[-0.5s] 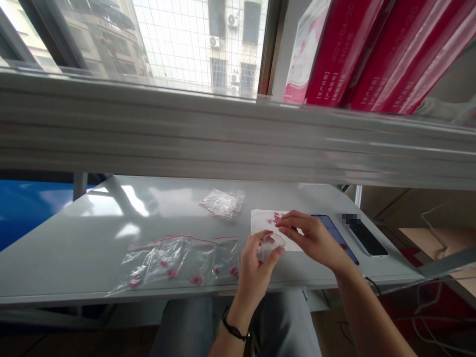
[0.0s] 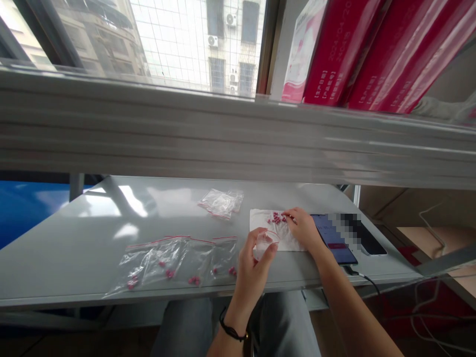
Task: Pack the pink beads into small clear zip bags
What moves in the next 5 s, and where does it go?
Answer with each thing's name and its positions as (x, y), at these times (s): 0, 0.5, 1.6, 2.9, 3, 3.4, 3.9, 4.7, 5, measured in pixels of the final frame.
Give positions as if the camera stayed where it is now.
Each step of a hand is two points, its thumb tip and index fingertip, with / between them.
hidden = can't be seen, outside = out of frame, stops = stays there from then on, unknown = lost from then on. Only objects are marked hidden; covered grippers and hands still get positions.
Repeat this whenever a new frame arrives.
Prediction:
small clear zip bag: (265, 246) (263, 247) (267, 249) hidden hidden hidden hidden outside outside
right hand: (288, 216)/(281, 215) (284, 219)/(279, 219) (282, 235)/(273, 238) unknown

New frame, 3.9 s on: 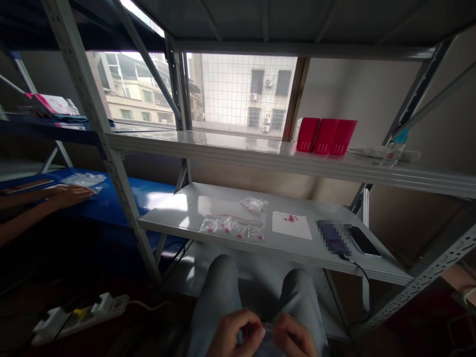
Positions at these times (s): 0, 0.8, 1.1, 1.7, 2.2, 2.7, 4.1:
small clear zip bag: hidden (270, 280) (274, 283) (267, 280) (268, 279) (269, 280) (271, 291)

